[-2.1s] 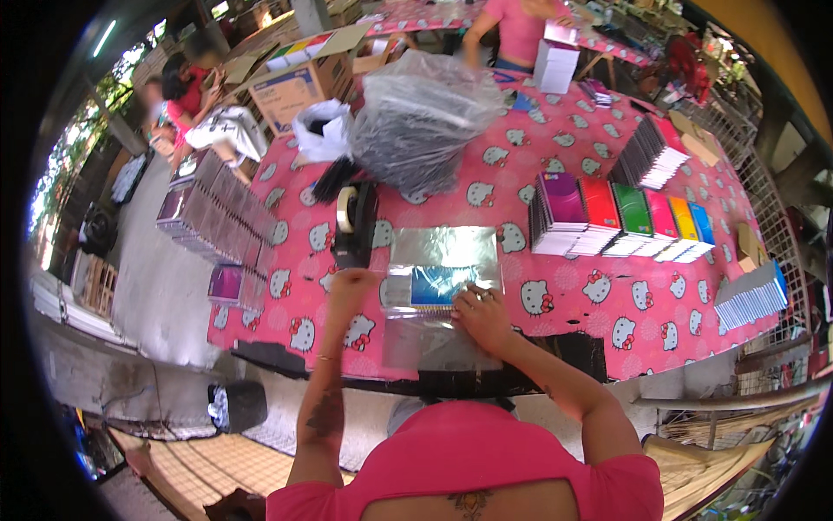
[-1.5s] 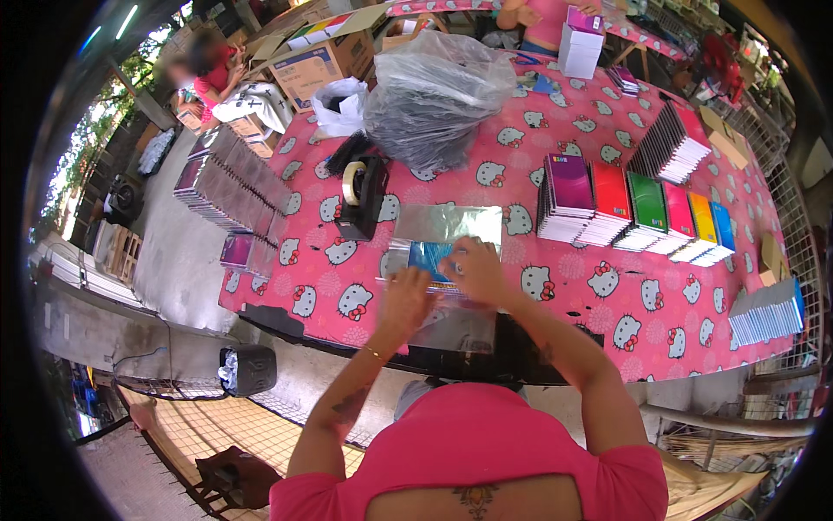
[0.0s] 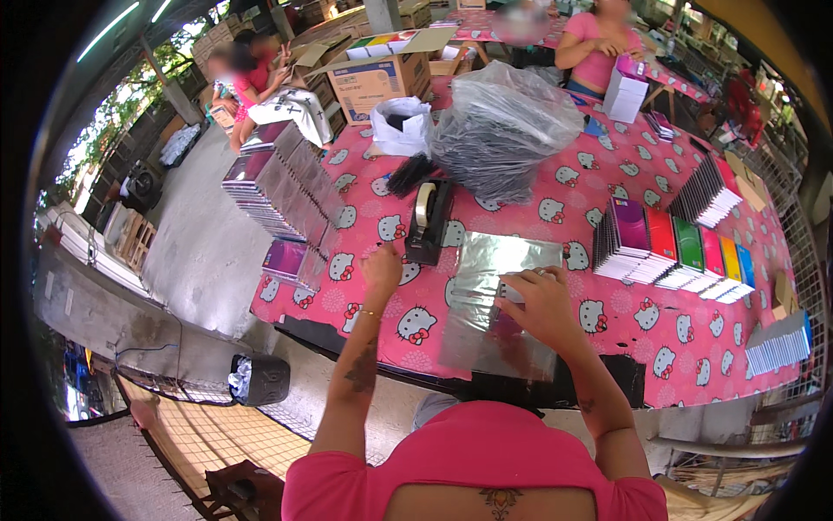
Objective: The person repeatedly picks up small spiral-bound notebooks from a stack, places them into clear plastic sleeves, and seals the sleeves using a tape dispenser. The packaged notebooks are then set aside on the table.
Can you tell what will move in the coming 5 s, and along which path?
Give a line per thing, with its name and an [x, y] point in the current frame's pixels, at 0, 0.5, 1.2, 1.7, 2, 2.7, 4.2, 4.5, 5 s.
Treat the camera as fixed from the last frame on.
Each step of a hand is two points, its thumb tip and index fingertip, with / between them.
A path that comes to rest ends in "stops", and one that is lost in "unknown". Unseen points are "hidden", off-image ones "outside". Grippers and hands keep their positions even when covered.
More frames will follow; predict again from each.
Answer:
notebook bundle in clear plastic sleeve: [513, 313] [512, 302] [516, 307] [514, 304] [514, 304] [517, 315] [517, 306] [517, 303] [537, 294]
left hand: [398, 255]/[394, 254] [494, 277]/[502, 268] [528, 270]/[514, 233] [510, 275]/[514, 259] [511, 276]/[516, 267] [513, 300]/[518, 284] [520, 276]/[516, 267] [517, 262]/[513, 258] [530, 301]/[513, 271]
right hand: [500, 303]/[506, 281] [505, 305]/[519, 275] [532, 305]/[529, 282] [524, 270]/[516, 264] [525, 268]/[519, 264] [530, 299]/[527, 287] [527, 286]/[534, 267] [526, 284]/[533, 264] [540, 317]/[519, 315]

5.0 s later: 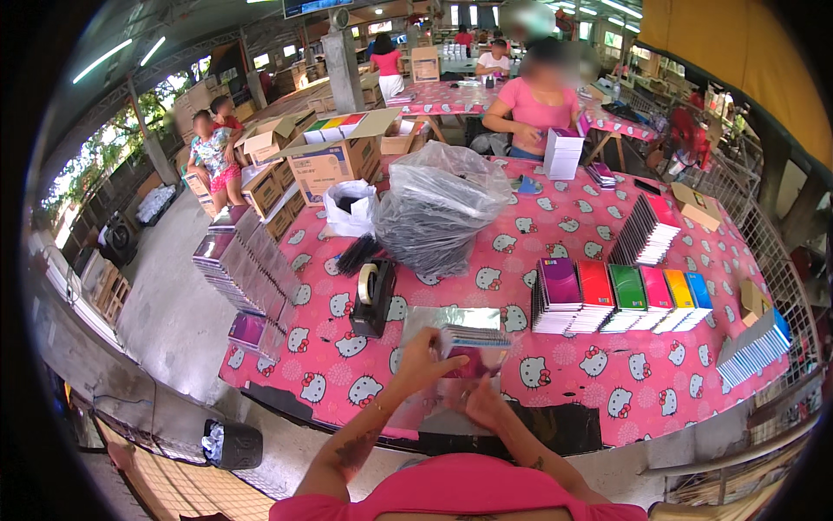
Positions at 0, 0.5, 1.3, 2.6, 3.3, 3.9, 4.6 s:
notebook bundle in clear plastic sleeve: [471, 357] [457, 376] [436, 371] [461, 375] [457, 384] [461, 364] [456, 373]
left hand: [463, 363]/[446, 338] [432, 356]/[430, 337] [374, 337]/[374, 331] [470, 354]/[457, 314] [454, 388]/[458, 366] [461, 362]/[456, 347] [361, 313]/[361, 315]
right hand: [476, 377]/[458, 377] [474, 361]/[469, 335] [439, 379]/[445, 358] [469, 382]/[464, 364] [469, 392]/[462, 365] [468, 372]/[473, 349] [470, 365]/[474, 348]

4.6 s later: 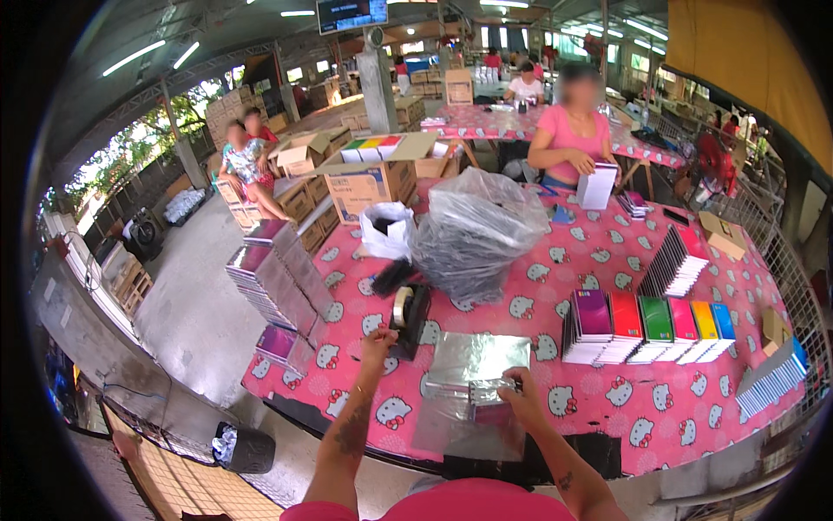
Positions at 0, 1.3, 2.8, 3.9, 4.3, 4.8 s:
notebook bundle in clear plastic sleeve: [491, 400] [491, 395] [309, 342] stops
blue spiral notebook: [722, 322] [722, 322] [722, 320] [679, 423] stops
pink spiral notebook: [682, 318] [682, 318] [682, 318] [693, 387] [667, 413] [694, 403]
green spiral notebook: [655, 318] [655, 318] [655, 318] [677, 339] [698, 355] [686, 403]
green spiral notebook: hidden hidden hidden hidden [680, 318] [662, 318]
left hand: [394, 334]/[394, 336] [482, 365]/[490, 372] [681, 372]/[691, 347] [655, 353]/[668, 340] [674, 363]/[676, 354] [674, 360]/[675, 340]
right hand: [500, 392]/[506, 376] [499, 390]/[512, 369] [711, 354]/[721, 327] [693, 389]/[695, 376] [679, 406]/[668, 403] [701, 350]/[706, 332]

